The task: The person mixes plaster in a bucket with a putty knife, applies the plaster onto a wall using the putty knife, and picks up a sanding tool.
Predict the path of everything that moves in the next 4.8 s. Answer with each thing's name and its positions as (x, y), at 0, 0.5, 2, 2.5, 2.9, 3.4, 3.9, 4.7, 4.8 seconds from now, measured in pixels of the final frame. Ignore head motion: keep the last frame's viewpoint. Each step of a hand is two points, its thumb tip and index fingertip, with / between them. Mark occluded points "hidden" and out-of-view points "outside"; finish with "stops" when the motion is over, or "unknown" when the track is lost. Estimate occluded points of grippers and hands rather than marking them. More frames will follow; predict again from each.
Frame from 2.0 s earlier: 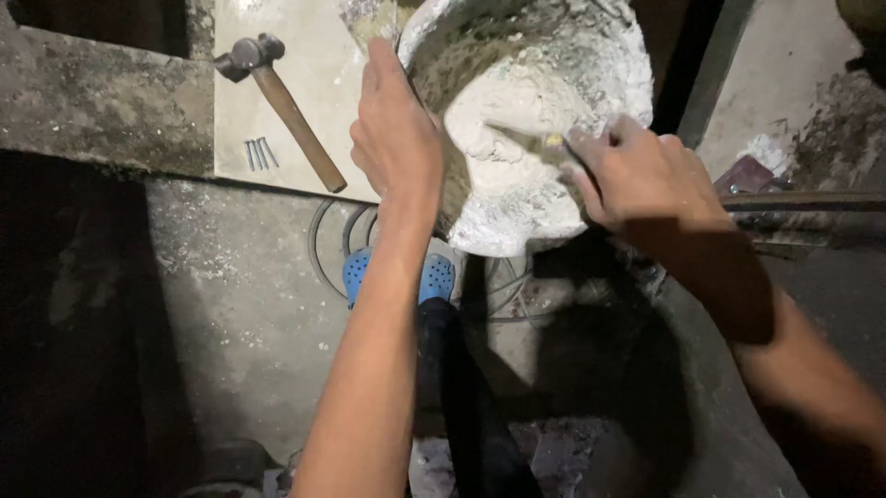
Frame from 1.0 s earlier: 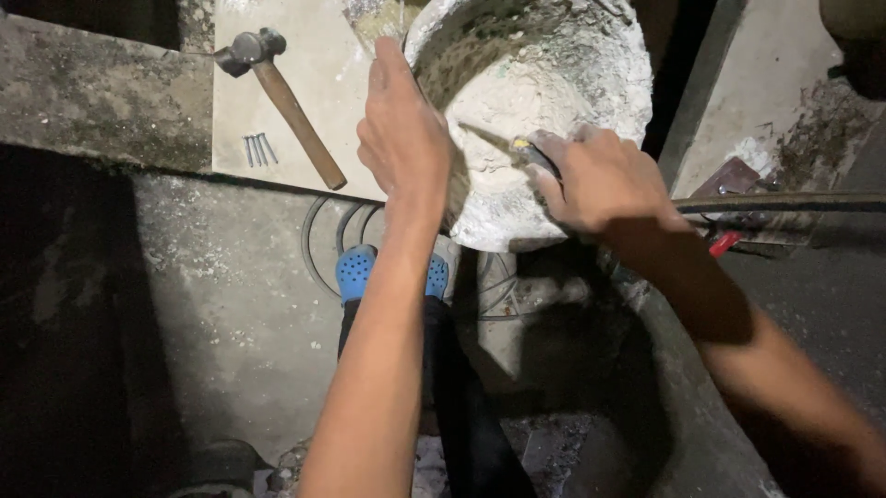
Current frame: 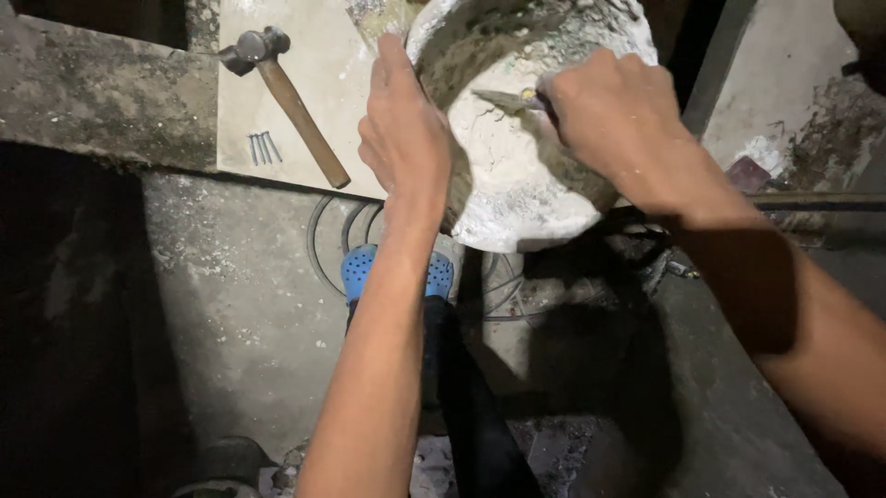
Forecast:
putty knife with red and black handle: (523, 101) (509, 141) hidden hidden (519, 170) (502, 165) (486, 160) (485, 169) (468, 171)
left hand: (408, 95)/(391, 33) (414, 88)/(403, 34) (416, 82)/(400, 21) (420, 79)/(399, 18) (412, 90)/(389, 44) (412, 89)/(390, 44) (409, 94)/(384, 43) (410, 84)/(390, 38) (412, 86)/(384, 36)
right hand: (543, 118)/(563, 109) (512, 160)/(530, 141) (571, 146)/(572, 142) (554, 159)/(566, 158) (574, 150)/(598, 162) (505, 155)/(524, 157) (513, 145)/(519, 143) (522, 176)/(536, 186) (504, 181)/(515, 190)

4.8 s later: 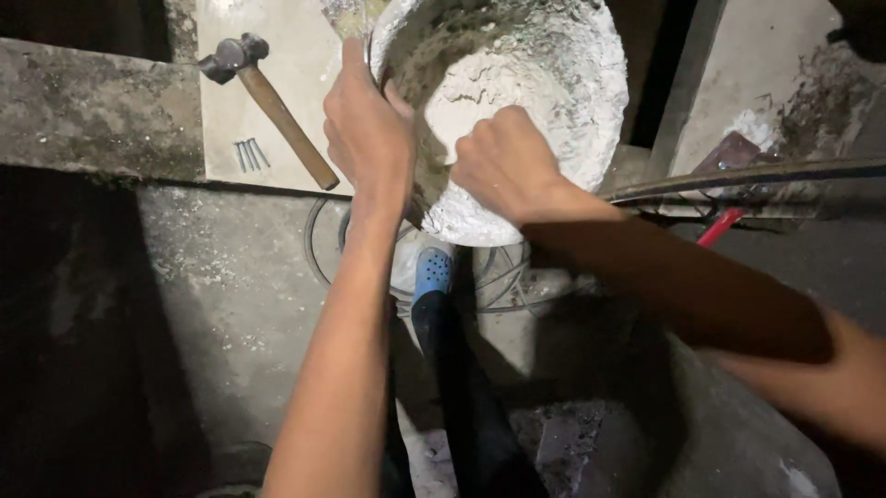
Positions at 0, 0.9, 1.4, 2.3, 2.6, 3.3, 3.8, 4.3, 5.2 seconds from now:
putty knife with red and black handle: (453, 165) (460, 139) (518, 124) (486, 113) (489, 151) (486, 121) (514, 108) (489, 122) (493, 145)
left hand: (390, 85)/(359, 36) (390, 85)/(364, 41) (387, 88)/(366, 45) (392, 87)/(357, 43) (388, 91)/(365, 55) (389, 96)/(359, 56) (387, 93)/(364, 57) (390, 97)/(368, 64) (392, 84)/(355, 35)
right hand: (489, 173)/(500, 181) (496, 145)/(499, 138) (540, 162)/(557, 134) (505, 143)/(505, 130) (519, 177)/(516, 153) (509, 144)/(507, 120) (543, 152)/(540, 112) (505, 155)/(510, 130) (508, 181)/(514, 174)

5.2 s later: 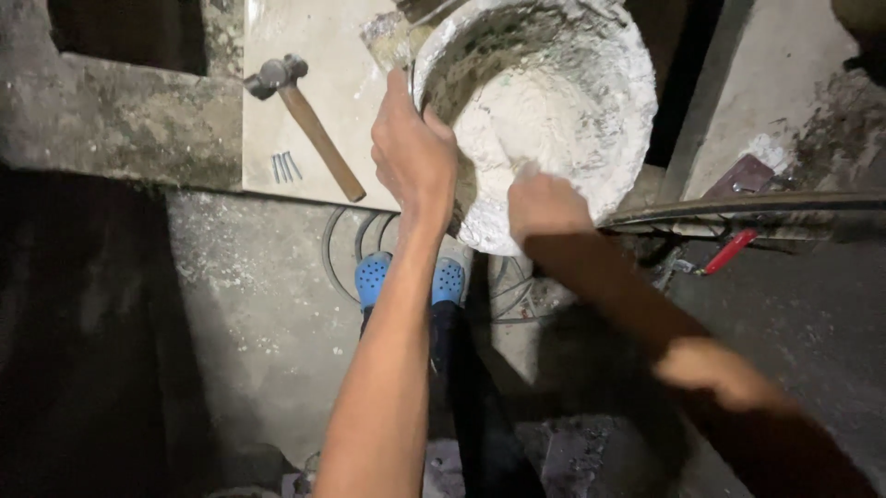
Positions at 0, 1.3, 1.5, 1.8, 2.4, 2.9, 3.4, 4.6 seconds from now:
plaster-crusted bucket: (534, 118) (536, 119) (534, 122) (535, 121) (534, 121) (534, 120) (520, 113) (514, 124)
putty knife with red and black handle: (518, 166) (538, 156) (538, 138) (530, 170) (530, 136) (534, 152) (528, 126) (533, 155)
left hand: (428, 110)/(396, 65) (430, 116)/(410, 85) (431, 116)/(410, 85) (432, 119)/(410, 84) (430, 122)/(404, 89) (432, 126)/(413, 98) (426, 148)/(376, 152) (421, 105)/(391, 92)
right hand: (532, 200)/(537, 194) (568, 186)/(559, 152) (564, 171)/(562, 130) (560, 199)/(550, 166) (557, 179)/(553, 135) (562, 185)/(558, 152) (564, 162)/(554, 116) (571, 191)/(561, 155)

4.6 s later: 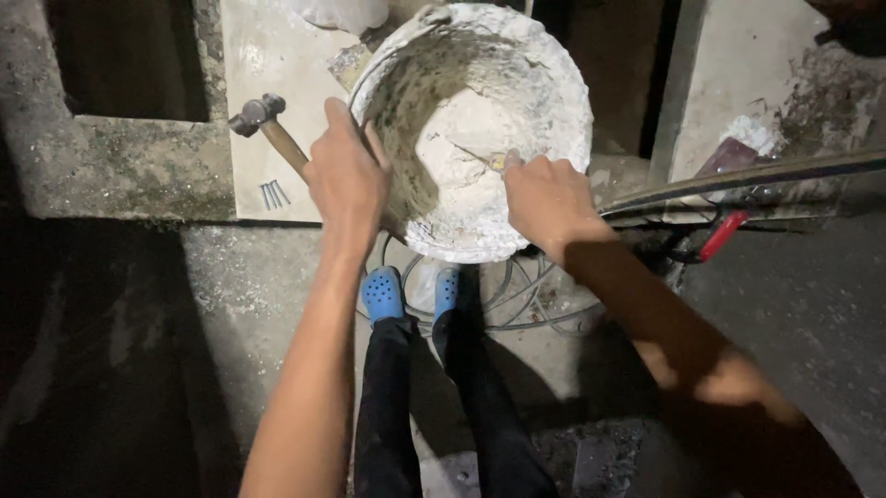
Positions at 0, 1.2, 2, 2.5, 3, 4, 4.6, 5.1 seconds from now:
plaster-crusted bucket: (471, 133) (468, 124) (473, 117) stops
putty knife with red and black handle: (493, 159) (485, 163) (459, 157) (482, 129) (496, 126) (498, 142) (441, 164) (467, 155)
left hand: (375, 124)/(347, 116) (368, 155)/(358, 137) (371, 160)/(351, 142) (367, 156)/(358, 146) stops
right hand: (532, 189)/(521, 157) (518, 196)/(505, 163) (488, 179)/(474, 159) (510, 161)/(510, 131) (510, 153)/(526, 134) (506, 164)/(519, 143) (444, 174)/(462, 169) (488, 176)/(480, 145)

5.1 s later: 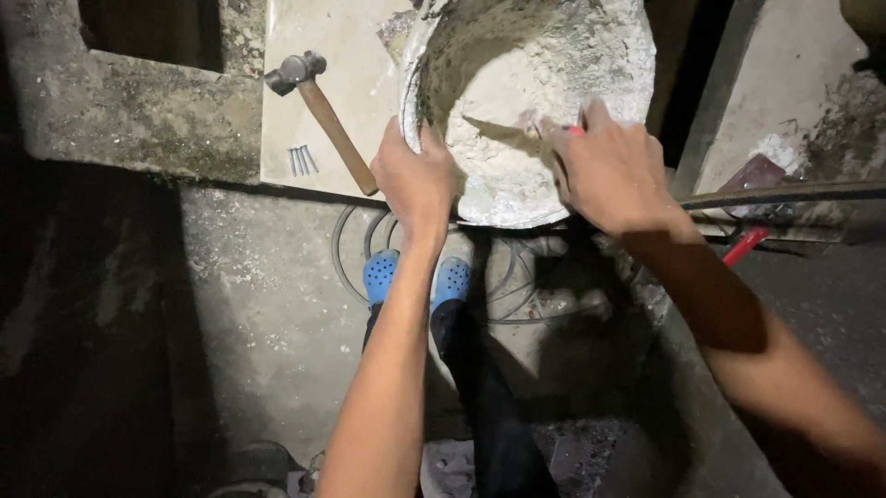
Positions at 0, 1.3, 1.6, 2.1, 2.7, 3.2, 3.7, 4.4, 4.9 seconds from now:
putty knife with red and black handle: (526, 136) (516, 109) (490, 124) (532, 120) (528, 145) (494, 139) (505, 141) (511, 136) (498, 159)
right hand: (548, 160)/(539, 127) (538, 114)/(533, 107) (513, 124)/(500, 112) (551, 138)/(546, 115) (572, 134)/(573, 130) (524, 140)/(541, 135) (536, 143)/(567, 153) (537, 114)/(551, 118) (533, 152)/(555, 151)

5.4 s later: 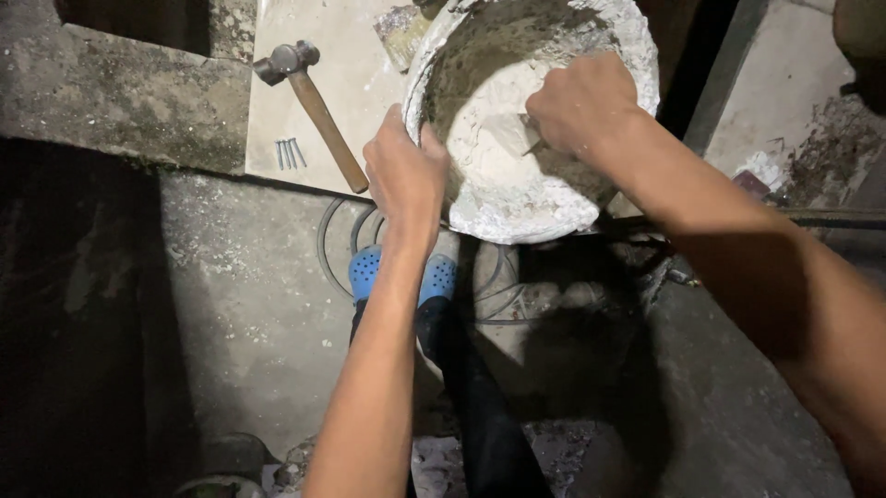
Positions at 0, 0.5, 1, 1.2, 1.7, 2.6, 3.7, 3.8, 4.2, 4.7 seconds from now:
putty knife with red and black handle: (527, 130) (532, 133) (570, 121) (546, 128) (553, 107) (527, 138) (536, 134) (536, 128) (543, 129) (559, 128)
right hand: (559, 120)/(572, 123) (568, 139)/(572, 141) (575, 137)/(584, 134) (551, 159)/(553, 142) (560, 148)/(562, 116) (542, 163)/(545, 126) (532, 157)/(549, 127) (533, 158)/(543, 129) (562, 148)/(564, 123) (572, 138)/(583, 115)

